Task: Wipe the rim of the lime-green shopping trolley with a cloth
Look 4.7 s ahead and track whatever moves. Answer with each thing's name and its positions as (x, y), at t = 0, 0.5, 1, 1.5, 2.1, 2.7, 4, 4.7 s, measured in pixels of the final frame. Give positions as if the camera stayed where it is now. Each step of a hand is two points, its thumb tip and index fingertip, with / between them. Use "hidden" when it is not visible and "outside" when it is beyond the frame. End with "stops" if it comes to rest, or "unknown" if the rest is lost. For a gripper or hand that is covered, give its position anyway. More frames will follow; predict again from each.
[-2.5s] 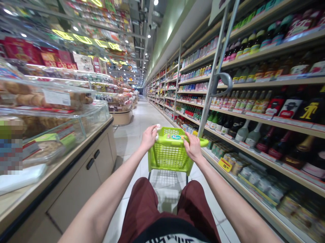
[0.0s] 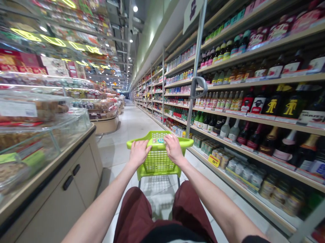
lime-green shopping trolley: (159, 156) (159, 155) (158, 155) (160, 158) (160, 155) (159, 155) (152, 154) (152, 151)
small white cloth: (165, 139) (170, 137) (173, 137) (163, 138) (183, 135) (183, 136) (164, 135) (166, 140)
left hand: (151, 146)/(149, 141) (151, 148)/(150, 142) (147, 148)/(145, 143) (149, 148)/(147, 143) (149, 148)/(147, 143) (146, 148)/(143, 143) (151, 150)/(152, 143) (167, 149)/(163, 142)
right hand: (168, 146)/(163, 139) (174, 143)/(170, 136) (176, 143)/(171, 136) (163, 140)/(161, 136) (186, 139)/(182, 134) (185, 140)/(182, 137) (164, 138)/(161, 135) (169, 144)/(165, 140)

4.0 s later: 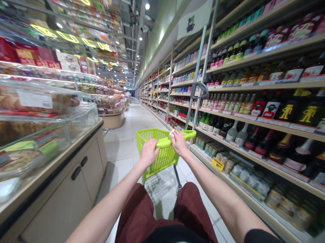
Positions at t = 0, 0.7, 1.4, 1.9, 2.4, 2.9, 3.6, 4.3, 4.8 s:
lime-green shopping trolley: (159, 153) (160, 150) (160, 151) (162, 152) (164, 151) (164, 150) (164, 149) (165, 150) (166, 152)
small white cloth: (172, 134) (174, 140) (185, 141) (180, 144) (185, 143) (181, 144) (177, 142) (162, 145) (158, 147)
left hand: (158, 148)/(160, 141) (174, 149)/(171, 141) (169, 156)/(169, 146) (173, 154)/(174, 146) (187, 148)/(187, 143) (180, 147)/(181, 141) (176, 149)/(179, 144) (161, 151)/(164, 147) (157, 153)/(161, 149)
right hand: (172, 137)/(169, 134) (177, 143)/(173, 139) (185, 142)/(182, 139) (179, 147)/(179, 141) (186, 152)/(183, 138) (189, 147)/(186, 138) (181, 148)/(178, 143) (181, 152)/(178, 146) (176, 155)/(173, 148)

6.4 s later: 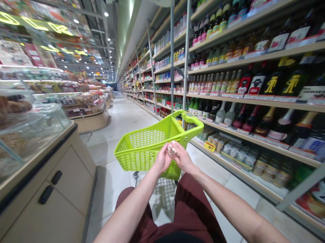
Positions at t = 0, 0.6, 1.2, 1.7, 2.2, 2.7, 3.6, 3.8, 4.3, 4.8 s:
lime-green shopping trolley: (152, 147) (153, 146) (153, 145) (155, 143) (154, 143) (154, 142) stops
small white cloth: (172, 150) (179, 159) (177, 154) (171, 156) (163, 156) (144, 155) (132, 149) (139, 156) (147, 151) (155, 148)
left hand: (169, 144)/(173, 144) (168, 164)/(168, 160) (166, 165)/(166, 157) (162, 165)/(160, 157) (151, 166)/(150, 157) (137, 167)/(134, 160) (132, 170)/(130, 162) (134, 170)/(132, 161) (143, 167)/(141, 158) (150, 164)/(149, 155)
right hand: (174, 154)/(171, 143) (180, 160)/(175, 156) (179, 155)/(173, 151) (171, 156)/(167, 153) (164, 159)/(159, 156) (144, 161)/(141, 159) (133, 156)/(128, 154) (140, 162)/(136, 160) (148, 158)/(144, 156) (156, 155)/(152, 152)

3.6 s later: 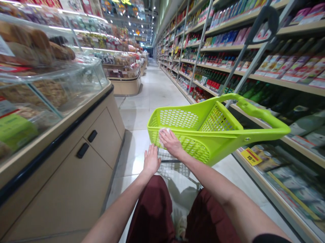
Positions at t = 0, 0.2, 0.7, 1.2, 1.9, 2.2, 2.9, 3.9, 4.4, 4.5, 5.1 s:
small white cloth: (164, 135) (169, 144) (179, 143) (191, 144) (205, 158) (222, 136) (238, 143) (266, 127) (259, 124) (237, 127) (215, 129)
left hand: (158, 158)/(157, 147) (160, 159)/(160, 148) (170, 160)/(170, 148) (180, 161)/(181, 149) (192, 165)/(193, 152) (198, 163)/(200, 151) (212, 163)/(216, 151) (201, 144)/(204, 130) (195, 143)/(197, 130) (195, 143)/(197, 130) (202, 141)/(204, 127)
right hand: (162, 144)/(158, 139) (168, 153)/(164, 148) (178, 152)/(174, 148) (190, 153)/(186, 147) (203, 166)/(199, 161) (217, 146)/(214, 138) (237, 150)/(233, 141) (264, 135)/(257, 125) (254, 132)/(246, 124) (239, 133)/(231, 127) (221, 135)/(214, 122)

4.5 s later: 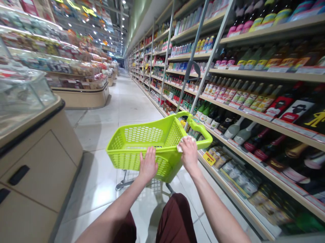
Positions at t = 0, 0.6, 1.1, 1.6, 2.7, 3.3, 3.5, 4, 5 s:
lime-green shopping trolley: (151, 147) (150, 146) (151, 144) (152, 143) (153, 146) (154, 146) (155, 146) (155, 146) (159, 141)
small white cloth: (183, 144) (168, 147) (175, 151) (175, 147) (157, 148) (142, 150) (129, 151) (124, 152) (139, 160)
left hand: (154, 162)/(155, 149) (158, 160)/(159, 147) (176, 156)/(176, 143) (172, 150)/(176, 143) (151, 153)/(156, 147) (138, 154)/(143, 148) (126, 154)/(131, 148) (123, 154)/(126, 148) (137, 163)/(141, 157)
right hand: (184, 149)/(179, 144) (172, 152)/(166, 141) (180, 153)/(174, 145) (177, 149)/(175, 145) (170, 154)/(166, 147) (163, 158)/(159, 149) (162, 157)/(159, 149) (161, 158)/(158, 149) (158, 160)/(156, 151)

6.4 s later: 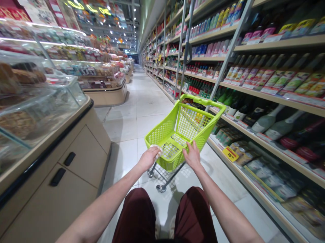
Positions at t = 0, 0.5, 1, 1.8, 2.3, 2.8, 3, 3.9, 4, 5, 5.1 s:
small white cloth: (157, 151) (165, 155) (158, 147) (170, 150) (171, 150) (173, 151) (158, 145) (177, 152) (180, 153) (161, 152) (165, 155)
left hand: (157, 155)/(161, 152) (164, 157)/(168, 154) (158, 152)/(162, 147) (167, 155)/(172, 151) (165, 154)/(170, 149) (170, 155)/(174, 150) (158, 149)/(162, 144) (174, 156)/(178, 151) (177, 158)/(181, 152) (158, 153)/(161, 148) (161, 157)/(164, 152)

